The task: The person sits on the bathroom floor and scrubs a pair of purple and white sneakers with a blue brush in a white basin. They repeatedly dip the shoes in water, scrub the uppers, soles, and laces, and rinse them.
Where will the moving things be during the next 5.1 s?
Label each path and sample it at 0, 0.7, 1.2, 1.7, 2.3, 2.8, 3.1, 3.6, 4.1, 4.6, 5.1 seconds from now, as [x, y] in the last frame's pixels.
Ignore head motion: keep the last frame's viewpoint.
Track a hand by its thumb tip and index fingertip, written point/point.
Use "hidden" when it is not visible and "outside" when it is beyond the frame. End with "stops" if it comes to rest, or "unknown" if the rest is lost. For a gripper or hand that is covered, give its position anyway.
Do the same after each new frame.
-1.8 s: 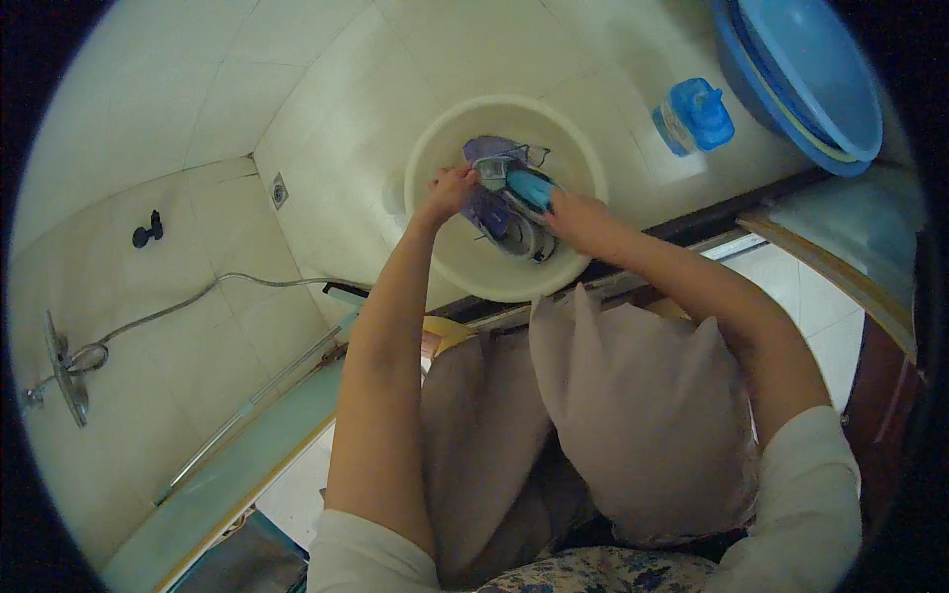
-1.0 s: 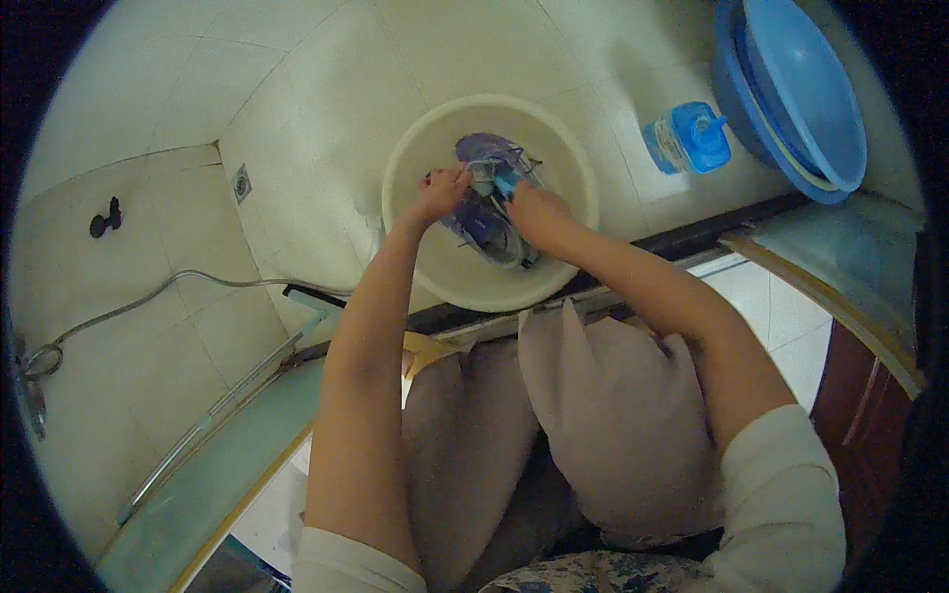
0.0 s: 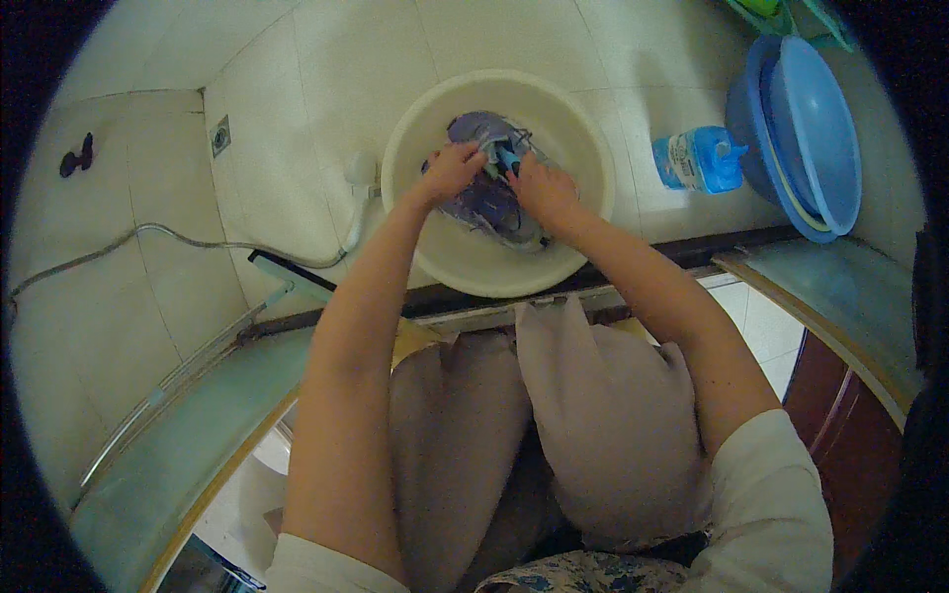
blue scrub brush: [509, 160] [537, 184] [532, 180] [520, 183] [505, 186] [502, 183] [505, 192] [508, 167] [504, 178] [518, 189] [529, 138]
purple and white sneaker: [494, 147] [503, 158] [503, 155] [489, 166] [486, 170] [488, 175] [486, 180] [485, 172] [493, 173] [491, 178] [493, 171]
left hand: [486, 161]/[480, 169] [502, 229]/[493, 195] [460, 169]/[476, 123] [450, 179]/[467, 144] [440, 178]/[464, 143] [444, 190]/[459, 155] [440, 191]/[456, 162] [444, 183]/[458, 157] [445, 190]/[457, 158] [438, 198]/[448, 164] [513, 226]/[500, 182]
right hand: [513, 180]/[531, 171] [567, 212]/[562, 182] [557, 211]/[529, 180] [531, 190]/[502, 163] [517, 210]/[497, 186] [519, 203]/[504, 183] [530, 217]/[518, 198] [525, 188]/[493, 166] [508, 204]/[491, 186] [540, 204]/[524, 184] [566, 161]/[559, 137]

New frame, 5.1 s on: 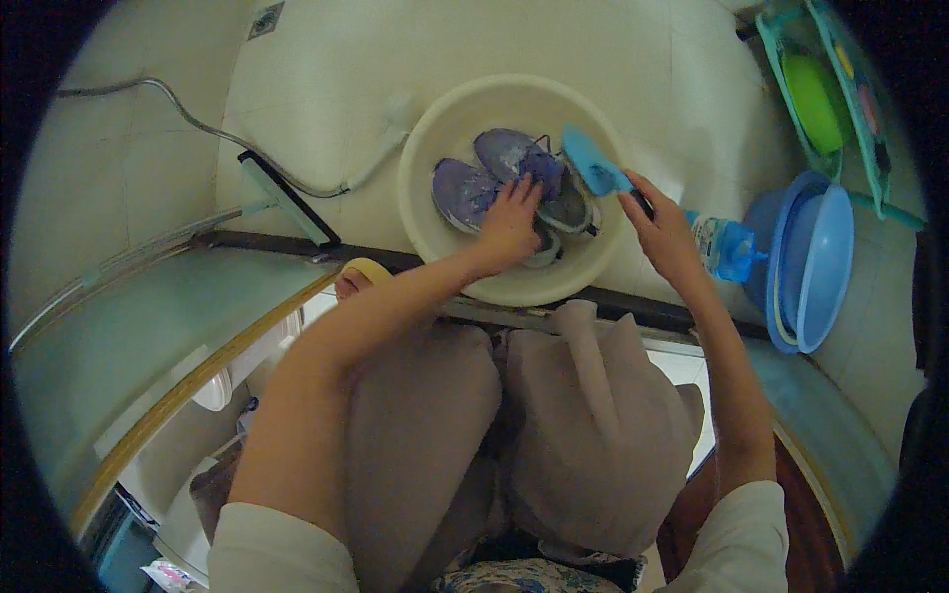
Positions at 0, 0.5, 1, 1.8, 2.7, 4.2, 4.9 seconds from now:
blue scrub brush: [596, 166] [603, 205] [601, 201] [721, 141] [869, 258] [814, 79] [772, 65]
purple and white sneaker: [535, 173] [529, 167] [495, 156] [597, 86] [637, 101] [620, 41] [608, 81]
left hand: [530, 230]/[536, 186] [525, 184]/[539, 190] [481, 166]/[488, 150] [523, 42]/[588, 54] [507, 16]/[640, 50] [614, 109]/[655, 12] [618, 136]/[649, 69]
right hand: [620, 203]/[620, 178] [619, 233]/[623, 218] [627, 245]/[626, 231] [696, 223]/[750, 183] [793, 318]/[872, 287] [760, 182]/[849, 121] [752, 173]/[797, 99]

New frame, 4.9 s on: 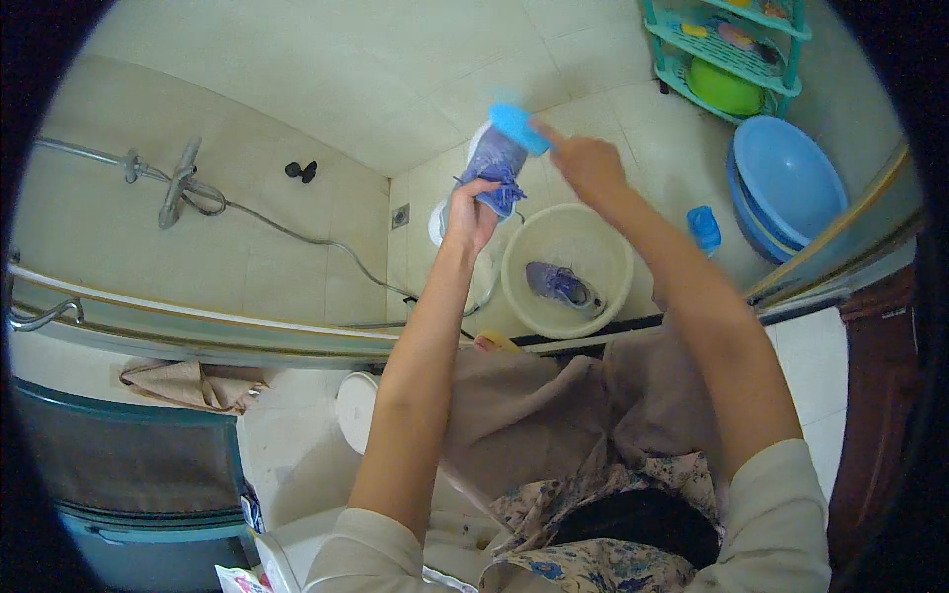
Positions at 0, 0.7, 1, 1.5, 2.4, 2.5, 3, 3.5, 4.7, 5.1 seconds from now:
blue scrub brush: [520, 129] [503, 127] [503, 128] [494, 134] [514, 147] [471, 181] [535, 147] [488, 159] [498, 138] [507, 133]
purple and white sneaker: [488, 170] [476, 168] [487, 166] [475, 177] [482, 196] [470, 207] [493, 196] [481, 186] [497, 166] [498, 171]
left hand: [491, 178]/[503, 161] [474, 165]/[486, 160] [463, 163]/[483, 151] [469, 163]/[496, 162] [524, 204]/[509, 196] [519, 210]/[507, 199] [526, 211]/[520, 201] [497, 178]/[506, 176] [453, 164]/[486, 152] [444, 166]/[489, 153]
right hand: [559, 157]/[538, 126] [522, 154]/[515, 126] [521, 159]/[515, 131] [521, 158]/[517, 131] [526, 164]/[525, 145] [497, 187]/[493, 166] [536, 166]/[536, 152] [521, 174]/[515, 149] [526, 163]/[524, 133] [523, 164]/[523, 132]

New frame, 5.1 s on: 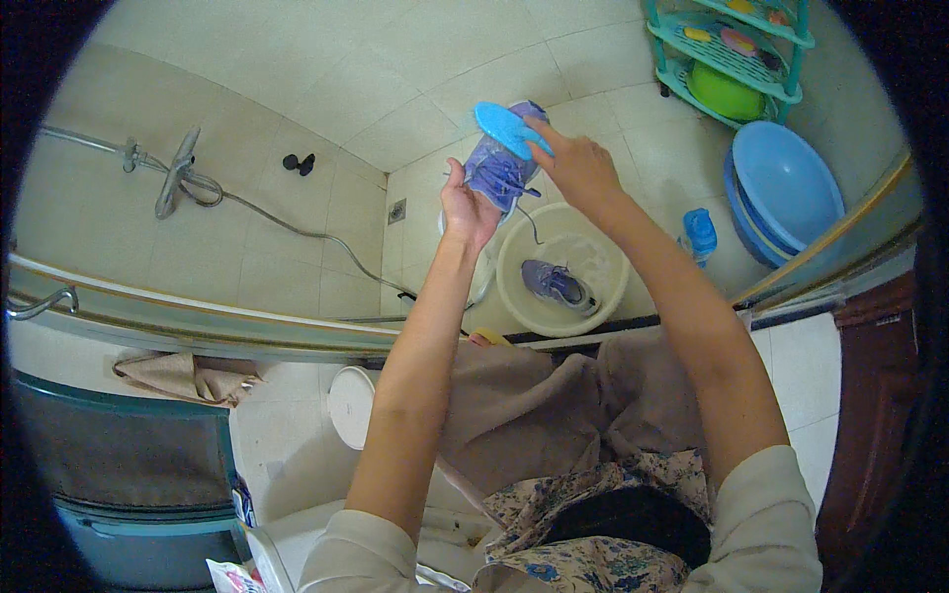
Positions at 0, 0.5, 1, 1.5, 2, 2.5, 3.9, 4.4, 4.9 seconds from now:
blue scrub brush: [510, 130] [526, 117] [539, 104] [510, 154] [537, 135] [522, 126] [541, 114] [491, 152] [540, 102]
purple and white sneaker: [500, 168] [501, 163] [495, 153] [481, 153] [477, 155] [483, 156] [486, 158] [493, 151] [505, 154]
left hand: [445, 160]/[491, 149] [456, 154]/[497, 148] [497, 164]/[500, 153] [482, 161]/[482, 149] [482, 160]/[483, 148] [489, 161]/[492, 150] [505, 168]/[507, 152] [515, 180]/[516, 169] [511, 175]/[517, 157]
right hand: [525, 162]/[526, 129] [548, 138]/[547, 107] [563, 128]/[558, 94] [549, 170]/[529, 148] [563, 158]/[547, 136] [551, 151]/[538, 126] [562, 134]/[555, 110] [528, 167]/[510, 140] [562, 125]/[554, 99]

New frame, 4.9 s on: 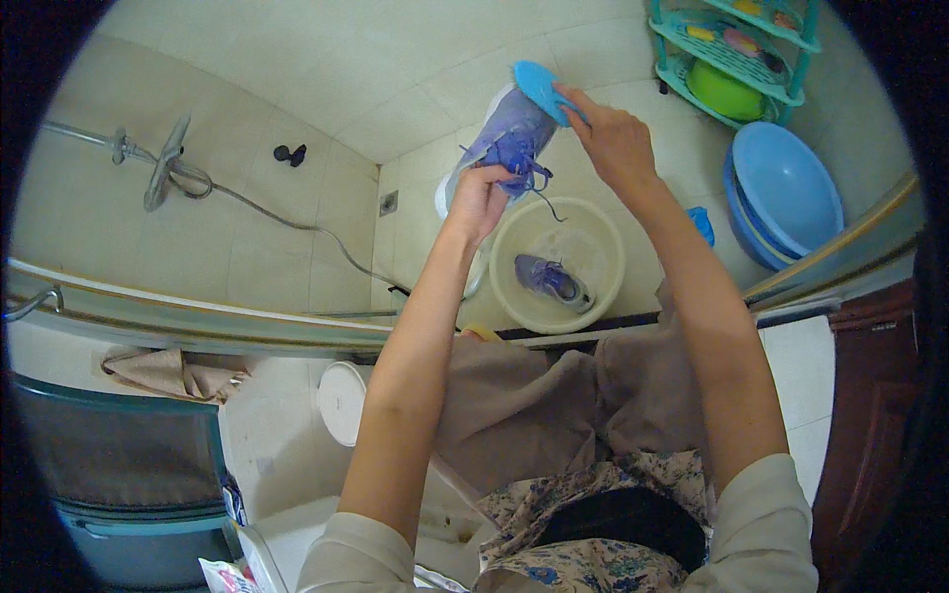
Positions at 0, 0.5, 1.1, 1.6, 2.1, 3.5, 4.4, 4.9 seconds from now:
blue scrub brush: [543, 93] [497, 131] [515, 110] [539, 94] [558, 85] [518, 115] [535, 114] [509, 126]
purple and white sneaker: [504, 145] [505, 147] [510, 154] [513, 139] [506, 147] [500, 157] [488, 150] [494, 163]
left hand: [510, 168]/[517, 149] [461, 144]/[493, 131] [473, 149]/[503, 140] [474, 146]/[504, 136] [508, 150]/[516, 145] [503, 156]/[508, 150] [497, 155]/[500, 147] [504, 160]/[501, 151]
right hand: [564, 117]/[557, 91] [527, 157]/[516, 123] [561, 135]/[537, 102] [566, 129]/[552, 90] [574, 121]/[559, 86] [547, 140]/[531, 106] [556, 143]/[540, 108] [550, 143]/[530, 109]

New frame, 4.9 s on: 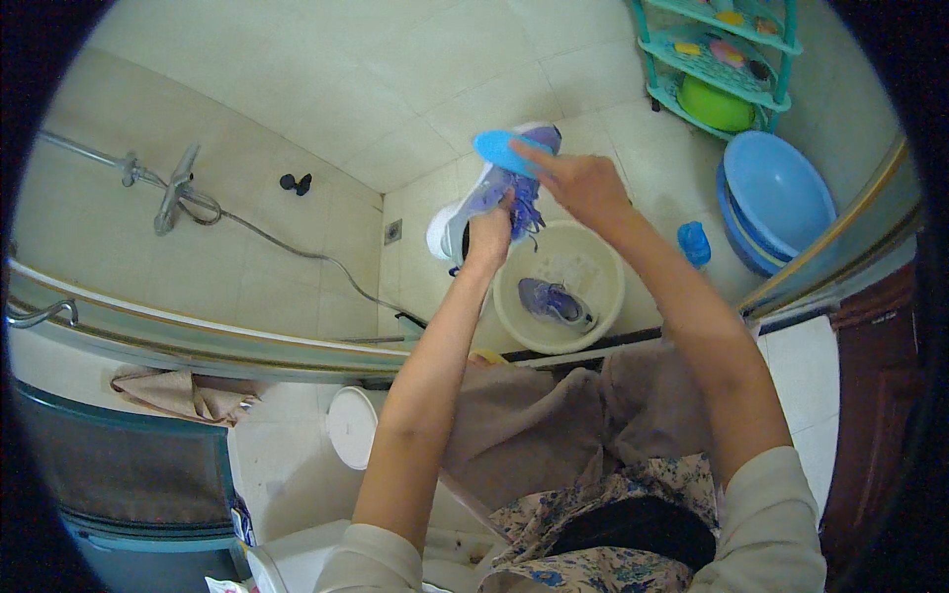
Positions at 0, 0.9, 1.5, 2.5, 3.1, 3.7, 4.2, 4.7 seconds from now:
blue scrub brush: [510, 153] [532, 141] [548, 132] [532, 136] [510, 142] [536, 133] [539, 118] [514, 141]
purple and white sneaker: [497, 188] [477, 179] [486, 180] [491, 174] [508, 186] [495, 171] [509, 168] [501, 182]
left hand: [506, 185]/[503, 177] [491, 184]/[494, 178] [501, 186]/[500, 180] [491, 174]/[493, 168] [506, 182]/[507, 175] [488, 176]/[487, 163] [503, 184]/[503, 170] [493, 190]/[496, 174]
right hand: [549, 168]/[529, 136] [553, 167]/[535, 136] [564, 160]/[552, 126] [558, 160]/[545, 123] [541, 172]/[520, 133] [554, 159]/[546, 122] [551, 144]/[547, 109] [539, 172]/[527, 135]

